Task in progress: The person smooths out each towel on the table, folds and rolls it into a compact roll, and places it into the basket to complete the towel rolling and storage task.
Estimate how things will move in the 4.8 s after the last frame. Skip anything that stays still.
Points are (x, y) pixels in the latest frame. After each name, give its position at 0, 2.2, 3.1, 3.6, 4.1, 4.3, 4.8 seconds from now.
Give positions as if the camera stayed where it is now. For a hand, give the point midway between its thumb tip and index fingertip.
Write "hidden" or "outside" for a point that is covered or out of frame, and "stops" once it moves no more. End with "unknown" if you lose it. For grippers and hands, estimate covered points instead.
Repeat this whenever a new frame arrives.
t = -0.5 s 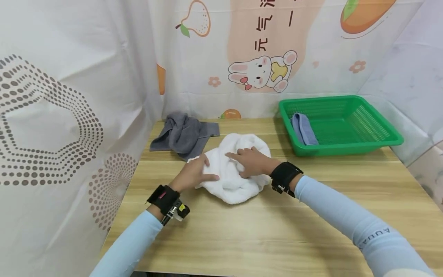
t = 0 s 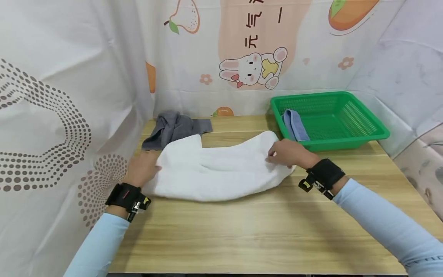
white towel: (216, 171) (246, 214) (252, 215) (250, 212) (255, 212) (254, 214) (252, 211)
left hand: (163, 160) (164, 190) (165, 223) (174, 222) (174, 185) (173, 166) (164, 164)

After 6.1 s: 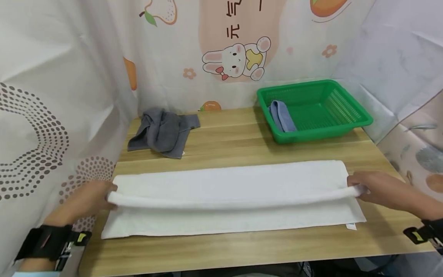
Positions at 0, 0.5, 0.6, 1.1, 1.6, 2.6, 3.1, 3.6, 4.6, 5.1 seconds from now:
white towel: (234, 199) (234, 201) (234, 201) (230, 197) (236, 197) (247, 196) (248, 193) (253, 200) (229, 184) (223, 174)
left hand: (118, 208) (127, 215) (131, 201) (133, 187) (169, 183) (198, 187) (190, 191) (199, 205) (206, 210) (217, 215)

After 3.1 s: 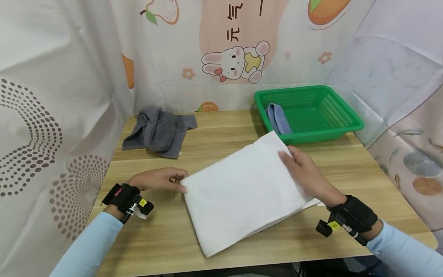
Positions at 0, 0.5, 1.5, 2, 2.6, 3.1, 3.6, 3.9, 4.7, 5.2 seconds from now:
white towel: (246, 192) (250, 200) (226, 184) (221, 174) (222, 172) (222, 170) (221, 165) (221, 163) (221, 163) (220, 159)
left hand: (187, 190) (196, 204) (204, 209) (214, 215) (206, 222) (206, 213) (203, 194) (205, 197) (209, 198) (206, 183)
right hand: (284, 153) (292, 159) (228, 153) (225, 160) (254, 213) (254, 205) (252, 191) (253, 195) (252, 194) (251, 178)

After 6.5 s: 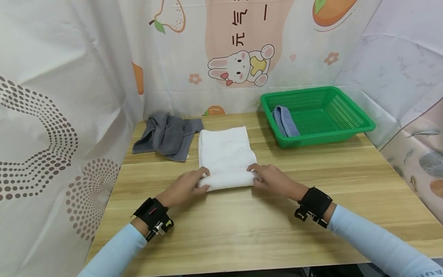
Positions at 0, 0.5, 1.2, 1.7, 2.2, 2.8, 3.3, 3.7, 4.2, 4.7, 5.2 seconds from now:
left hand: (213, 184) (215, 177) (213, 186) (212, 179) (212, 173) (211, 178) (210, 181) (210, 176) (208, 168) (209, 170) (212, 176)
right hand: (256, 177) (258, 173) (258, 180) (257, 175) (256, 166) (255, 167) (253, 173) (251, 167) (250, 159) (249, 162) (249, 168)

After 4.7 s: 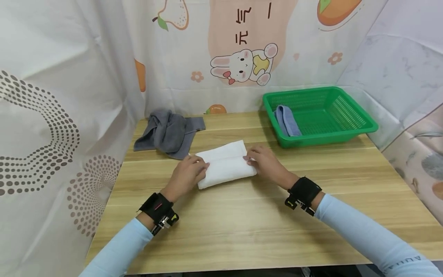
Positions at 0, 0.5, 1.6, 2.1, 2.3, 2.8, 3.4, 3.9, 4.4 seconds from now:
left hand: (211, 168) (213, 175) (213, 164) (215, 166) (217, 171) (217, 177) (218, 177) (222, 173) (225, 169)
right hand: (250, 161) (250, 167) (244, 153) (245, 165) (246, 166) (245, 163) (243, 167) (246, 170) (240, 168)

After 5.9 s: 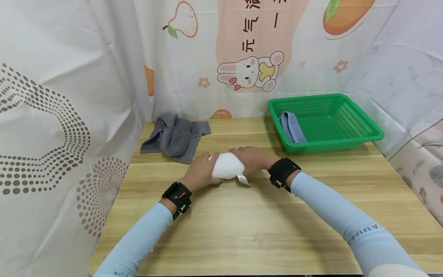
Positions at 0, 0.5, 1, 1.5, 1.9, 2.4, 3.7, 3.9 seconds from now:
white towel: (227, 166) (227, 164) (227, 167) (225, 169) (225, 168) (225, 170) (261, 128) (271, 127)
left hand: (224, 168) (222, 168) (223, 169) (222, 171) (220, 172) (222, 173) (253, 157) (276, 151)
right hand: (238, 166) (240, 162) (239, 167) (235, 167) (234, 166) (234, 169) (278, 135) (286, 135)

